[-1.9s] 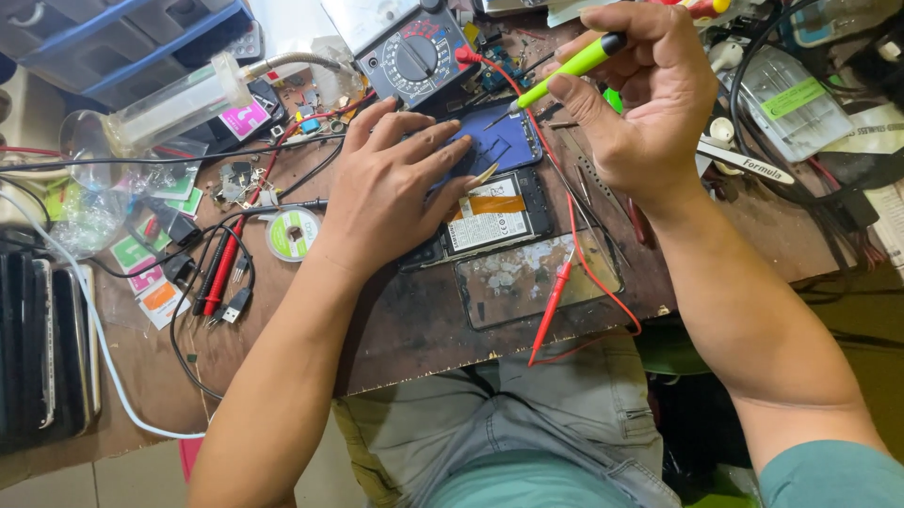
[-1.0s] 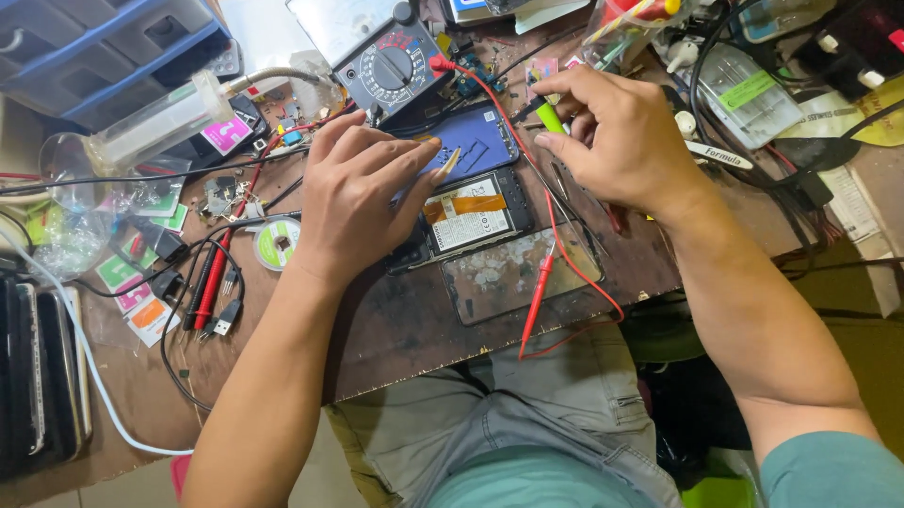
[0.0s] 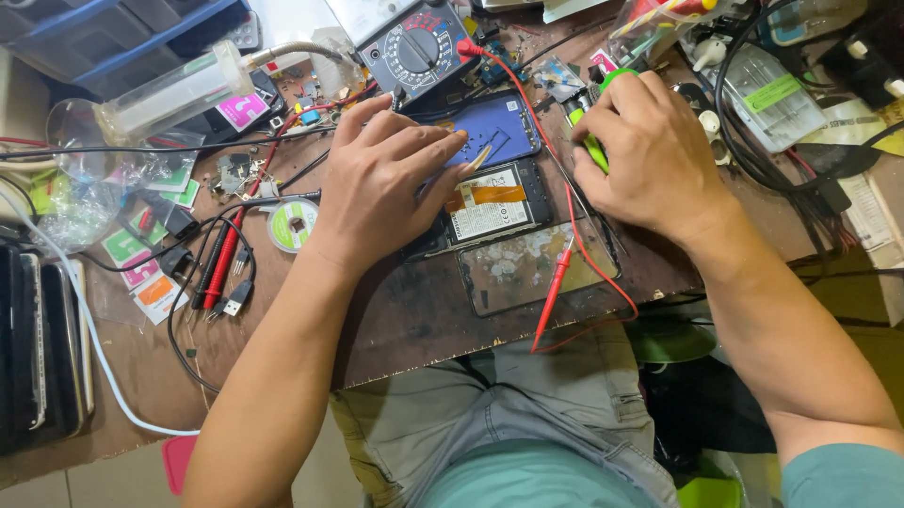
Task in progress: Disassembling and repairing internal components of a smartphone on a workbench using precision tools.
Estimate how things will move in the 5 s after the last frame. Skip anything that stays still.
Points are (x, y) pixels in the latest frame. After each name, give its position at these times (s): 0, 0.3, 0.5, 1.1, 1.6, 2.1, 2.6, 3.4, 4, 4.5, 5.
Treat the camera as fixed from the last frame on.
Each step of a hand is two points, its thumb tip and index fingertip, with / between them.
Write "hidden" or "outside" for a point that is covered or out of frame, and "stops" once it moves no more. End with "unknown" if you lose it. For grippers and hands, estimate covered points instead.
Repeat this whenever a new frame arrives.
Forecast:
perforated metal tweezers: hidden hidden hidden (600, 66) (550, 117) (544, 164) (541, 150) (568, 152) (606, 55) outside (614, 9)
opened smartphone with exposed battery: (476, 210) (476, 210) (476, 210) (480, 210) (474, 204) (476, 210) (477, 216) (478, 210) (458, 112) (400, 106) (411, 122)
small black plastic phone speaker cover: (537, 192) (537, 192) (537, 192) (537, 192) (537, 192) (537, 190) (537, 188) (554, 194) (558, 116) (481, 85) (491, 109)
left hand: (469, 162)/(465, 140) (471, 164)/(467, 141) (471, 163)/(467, 142) (500, 213)/(491, 176) (501, 248)/(495, 197) (491, 247)/(473, 211) (498, 250)/(491, 201) (497, 239)/(464, 168) (457, 168)/(453, 112) (427, 68)/(429, 30) (437, 86)/(448, 53)
right hand: (578, 144)/(586, 133) (566, 152)/(592, 141) (577, 144)/(596, 143) (603, 54)/(613, 66) (556, 122)/(545, 121) (518, 207)/(538, 156) (517, 223)/(544, 160) (529, 170)/(519, 151) (544, 73)/(539, 57) outside (559, 31)/(569, 22)

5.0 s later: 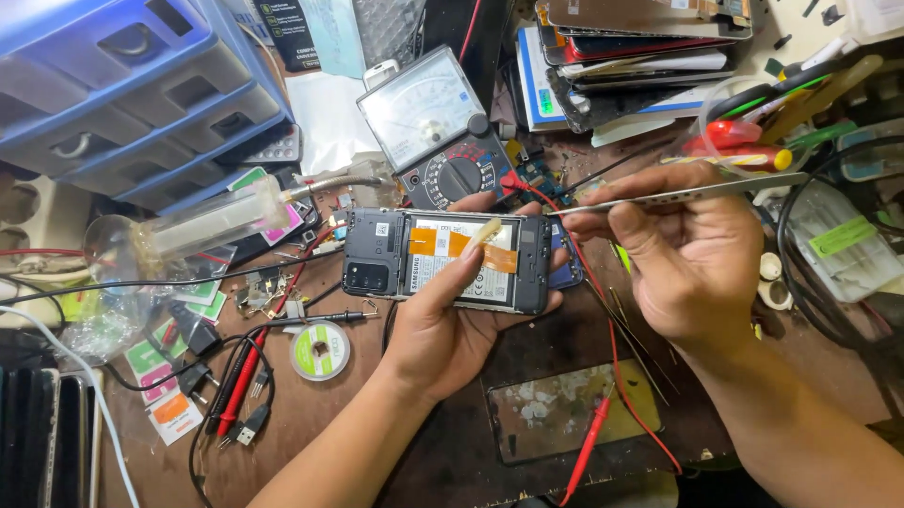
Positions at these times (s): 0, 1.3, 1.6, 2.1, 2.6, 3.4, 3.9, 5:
perforated metal tweezers: (678, 196) (660, 192) (659, 193) (661, 197) (644, 185) (636, 188) (636, 189) (660, 223)
left hand: (478, 251)/(491, 200) (481, 254)/(472, 191) (482, 254)/(476, 192) (491, 253)/(479, 197) (486, 258)/(479, 198) (487, 255)/(483, 199) (485, 257)/(483, 203) (470, 245)/(476, 198)
right hand: (615, 209)/(626, 196) (601, 199)/(599, 195) (599, 197)/(600, 189) (596, 200)/(595, 194) (597, 192)/(592, 185) (594, 195)/(585, 187) (593, 195)/(581, 190) (593, 223)/(595, 217)

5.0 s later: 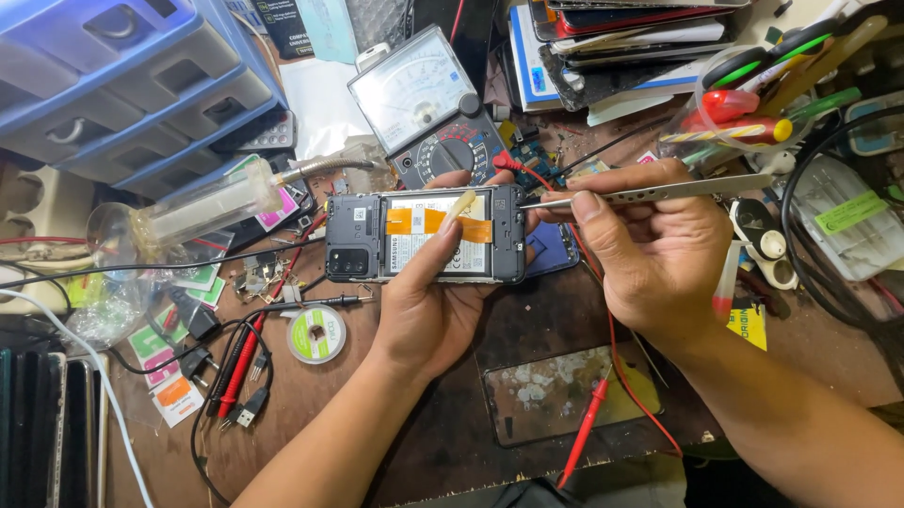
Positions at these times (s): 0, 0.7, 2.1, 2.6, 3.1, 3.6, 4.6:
perforated metal tweezers: (647, 193) (657, 190) (610, 156) (607, 161) (620, 153) (691, 155) (633, 235)
opened smartphone with exposed battery: (425, 236) (430, 243) (444, 247) (441, 246) (436, 241) (422, 236) (353, 232)
small black plastic phone speaker cover: (508, 234) (529, 246) (540, 279) (546, 268) (532, 268) (520, 245) (558, 224)
left hand: (457, 222)/(464, 177) (481, 240)/(486, 178) (507, 263)/(525, 203) (526, 300)/(528, 202) (497, 257)/(504, 194) (486, 241)/(477, 180) (418, 210)/(383, 157)
right hand: (579, 196)/(582, 190) (585, 195)/(593, 183) (584, 188)/(577, 184) (586, 193)/(578, 186) (589, 185)/(583, 174) (626, 158)/(603, 155) (556, 198)/(557, 182)

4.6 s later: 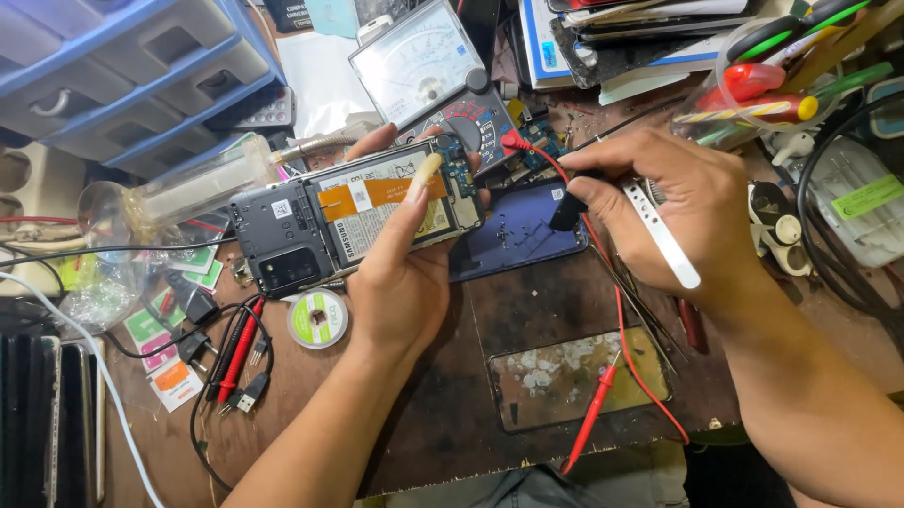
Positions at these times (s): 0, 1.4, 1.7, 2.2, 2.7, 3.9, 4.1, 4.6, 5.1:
perforated metal tweezers: (650, 219) (713, 163) (743, 175) (682, 210) (675, 179) (649, 157) (643, 158) (630, 159) (634, 153)
opened smartphone with exposed battery: (357, 214) (413, 212) (492, 261) (509, 262) (500, 253) (502, 251) stops
left hand: (425, 191)/(388, 135) (456, 211)/(493, 157) (526, 270)/(560, 237) (505, 215)/(494, 180) (484, 208)/(475, 178) (486, 208)/(475, 163) (485, 209)/(474, 162) (491, 212)/(489, 166) (520, 237)/(491, 176)
right hand: (569, 180)/(571, 163) (677, 164)/(636, 152) (680, 187)/(659, 152) (613, 196)/(607, 181) (607, 182)/(611, 170) (597, 170)/(588, 164) (596, 169)/(585, 162) (590, 172)/(578, 171) (594, 165)/(580, 163)

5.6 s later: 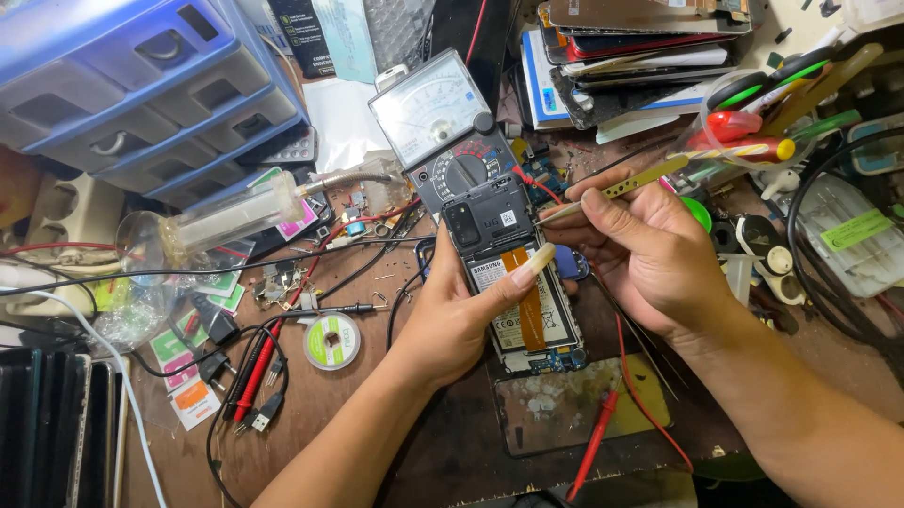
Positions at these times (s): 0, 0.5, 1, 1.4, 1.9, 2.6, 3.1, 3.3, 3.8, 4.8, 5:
green and black precision screwdriver: (635, 255) (635, 255) (635, 255) (635, 255) (635, 257) (636, 259) (629, 250) (658, 200) (637, 179) (619, 205) (619, 208)
perforated metal tweezers: (616, 190) (610, 194) (619, 186) (577, 236) (542, 344) (559, 333) stops
opened smartphone with exposed battery: (514, 277) (518, 281) (509, 281) (418, 236) (420, 233) (462, 253) (465, 263) (480, 272) (507, 303) (512, 309) (513, 309)
left hand: (529, 271)/(498, 208) (530, 279)/(516, 223) (521, 271)/(497, 222) (416, 218)/(376, 161) (405, 218)/(356, 159) (447, 232)/(387, 193) (458, 236)/(441, 178) (499, 254)/(454, 185) (526, 267)/(498, 205) (535, 275)/(507, 218) (535, 278)/(508, 215)
right hand: (589, 198)/(570, 196) (589, 204)/(573, 198) (592, 190)/(570, 197) (587, 276)/(590, 235) (552, 344)/(578, 331) (633, 280)/(639, 254) (629, 263)/(643, 226) (656, 216)/(686, 137) (622, 178)/(769, 108) (600, 211)/(682, 157) (590, 207)/(683, 169)

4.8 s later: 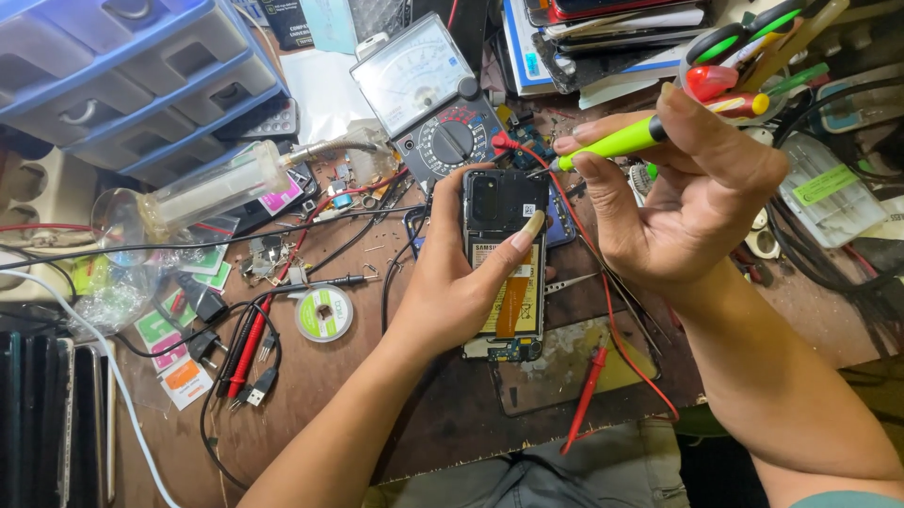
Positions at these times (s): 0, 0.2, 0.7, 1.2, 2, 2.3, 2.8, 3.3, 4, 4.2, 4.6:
green and black precision screwdriver: (607, 147) (607, 151) (614, 165) (627, 139) (622, 140) (618, 143) (627, 145) (624, 155) (631, 155) (640, 145) (639, 151)
right hand: (589, 158)/(669, 88) (578, 157)/(670, 101) (603, 166)/(696, 146) (662, 135)/(701, 99) (674, 134)/(701, 65) (656, 140)/(686, 84) (639, 159)/(694, 83) (638, 154)/(672, 117) (640, 159)/(678, 114) (643, 165)/(699, 87) (631, 170)/(689, 108)

